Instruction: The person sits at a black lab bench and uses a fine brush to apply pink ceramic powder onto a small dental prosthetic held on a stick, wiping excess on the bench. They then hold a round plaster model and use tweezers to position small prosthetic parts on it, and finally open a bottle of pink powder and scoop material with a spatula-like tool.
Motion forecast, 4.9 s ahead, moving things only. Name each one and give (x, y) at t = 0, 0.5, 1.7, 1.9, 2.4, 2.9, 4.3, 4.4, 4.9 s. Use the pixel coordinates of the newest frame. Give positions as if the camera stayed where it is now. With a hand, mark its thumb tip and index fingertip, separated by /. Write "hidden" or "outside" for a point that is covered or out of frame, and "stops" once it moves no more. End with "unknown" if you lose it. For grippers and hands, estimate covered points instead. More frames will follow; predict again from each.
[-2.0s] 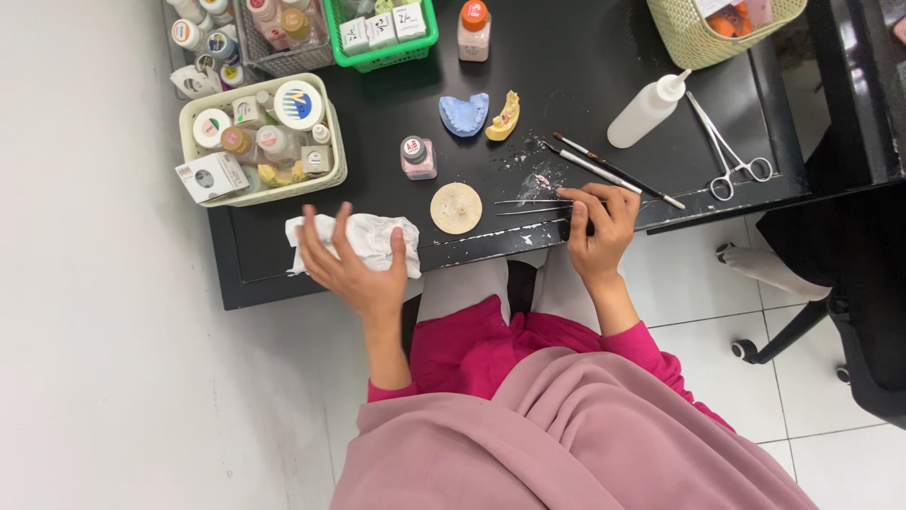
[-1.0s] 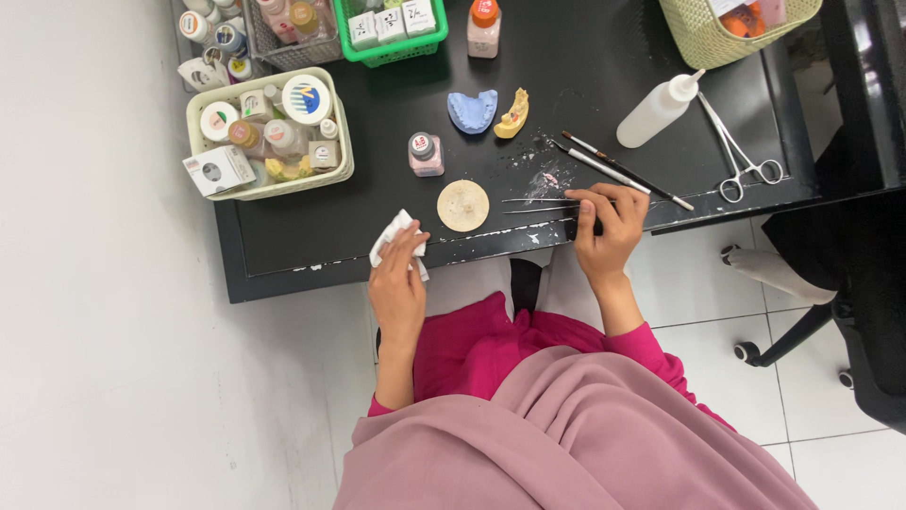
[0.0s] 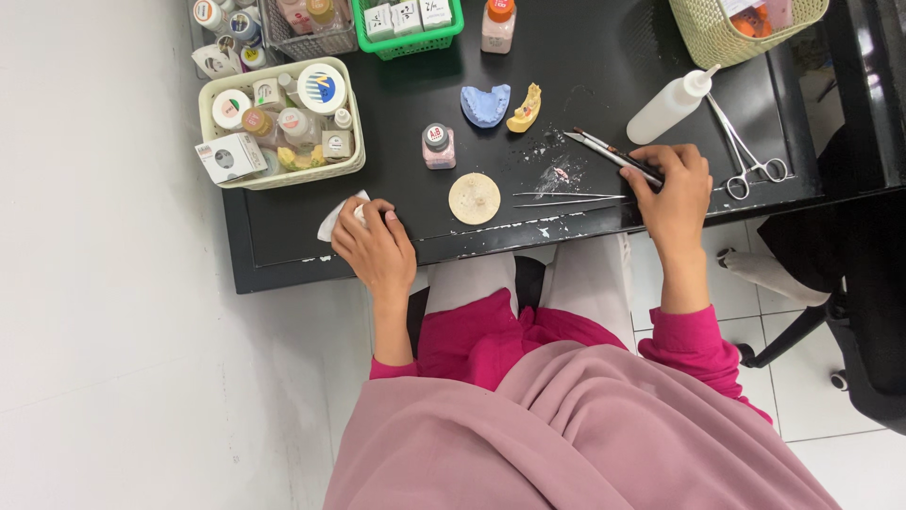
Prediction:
fine black brush with white end: (634, 164) (633, 164) (651, 205) (640, 200) (599, 187) (592, 193) (529, 261) stops
left hand: (391, 215)/(386, 209) (387, 216)/(383, 203) (488, 232)/(429, 191) (490, 228)/(436, 191) (491, 228)/(442, 191) (491, 227)/(447, 191) stops
right hand: (623, 173)/(637, 158) (627, 165)/(637, 157) (681, 218)/(652, 205) (652, 206)/(660, 199) (592, 191)/(605, 190) (589, 203)/(596, 201) (512, 248)/(527, 251) stops

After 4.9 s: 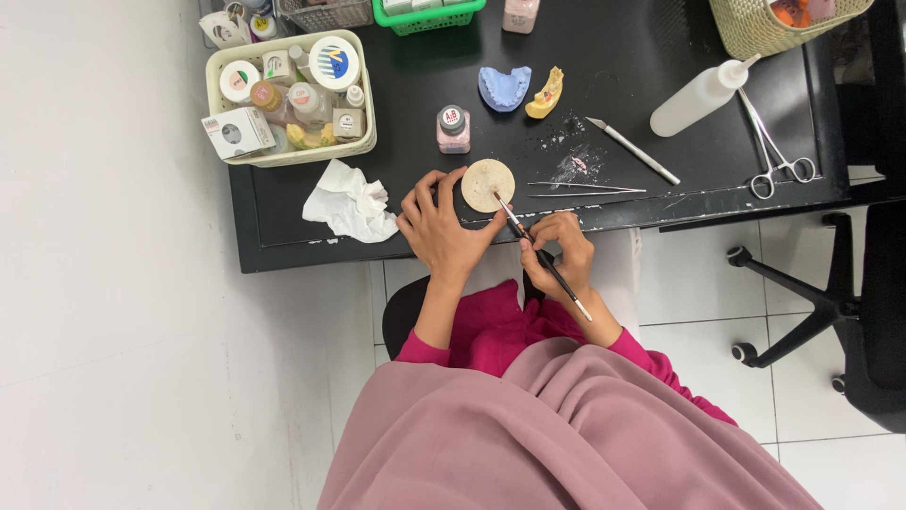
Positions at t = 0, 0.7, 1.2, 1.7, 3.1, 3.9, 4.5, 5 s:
fine black brush with white end: (542, 255) (544, 256) (540, 255) (538, 253) (535, 257) (586, 239) (620, 181) (567, 209)
right hand: (524, 239)/(539, 242) (524, 239)/(540, 242) (523, 239)/(537, 243) (522, 239)/(536, 242) (519, 241)/(531, 245) (571, 221)/(580, 210) (580, 163)/(588, 162) (540, 189)/(550, 187)

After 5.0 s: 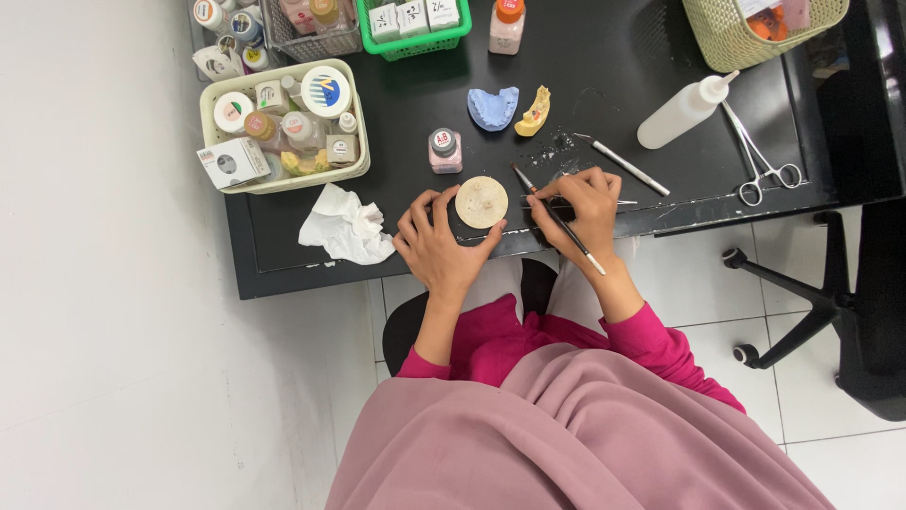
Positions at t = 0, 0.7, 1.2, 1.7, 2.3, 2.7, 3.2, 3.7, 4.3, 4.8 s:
fine black brush with white end: (559, 220) (574, 210) (581, 206) (579, 216) (569, 216) (565, 214) (564, 213) (584, 202) (576, 202) (641, 193)
right hand: (532, 201)/(542, 199) (554, 195)/(563, 195) (561, 191)/(573, 195) (564, 196)/(576, 204) (552, 199)/(564, 204) (548, 198)/(562, 203) (546, 199)/(560, 205) (567, 179)/(584, 190) (561, 182)/(577, 193) (622, 178)/(642, 180)

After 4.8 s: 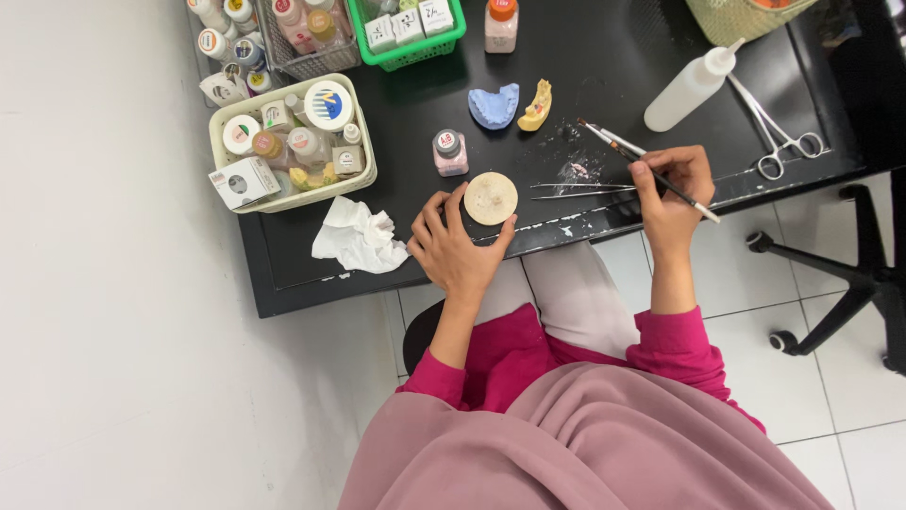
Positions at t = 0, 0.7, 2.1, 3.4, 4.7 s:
fine black brush with white end: (658, 177) (650, 162) (445, 242) (431, 229) (414, 211)
silver craft knife: (633, 147) (633, 147) (633, 147) (633, 149) (630, 182)
left hand: (511, 220)/(463, 191) (516, 217)/(463, 187) (462, 243)/(475, 262) (441, 238)/(452, 239) (424, 237)/(428, 227)
right hand: (636, 163)/(658, 164) (653, 162)/(675, 166) (609, 202)/(618, 189) (628, 162)/(637, 148) (625, 186)/(616, 175)

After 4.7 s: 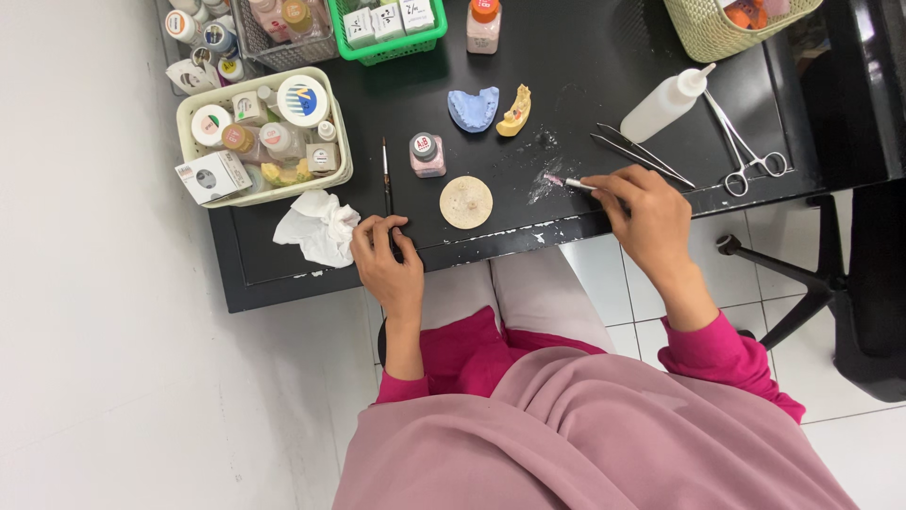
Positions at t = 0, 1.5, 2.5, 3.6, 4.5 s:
left hand: (397, 232)/(401, 223) (405, 231)/(401, 227) (490, 230)/(428, 198) stops

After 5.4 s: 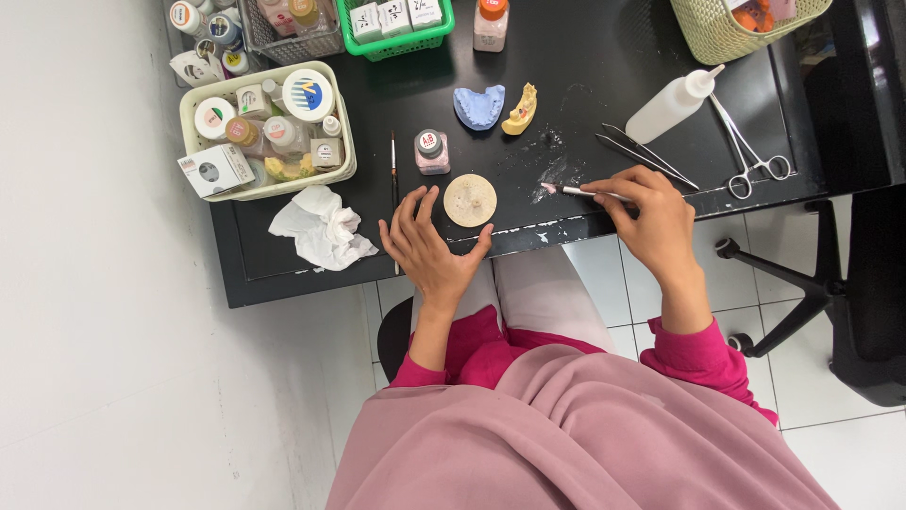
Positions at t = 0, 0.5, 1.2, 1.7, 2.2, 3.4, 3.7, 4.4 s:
silver craft knife: (597, 194) (593, 197) (593, 194) (596, 192) (592, 193) (614, 176) stops
pink powder bottle with grey cap: (432, 152) (432, 152) (432, 152) (432, 152) (432, 152) (532, 278) (537, 284) (509, 270)
left hand: (490, 223)/(432, 193) (490, 225)/(432, 194) (490, 225)/(433, 193) (490, 224)/(434, 193) (492, 225)/(434, 192) (558, 294)/(532, 246) (556, 295)/(528, 254) (537, 276)/(495, 239)
right hand: (599, 196)/(589, 183) (606, 204)/(595, 191) (601, 202)/(589, 190) (603, 197)/(590, 187) (597, 197)/(586, 186) (540, 279)/(543, 239) (537, 282)/(541, 252) (602, 179)/(610, 158)

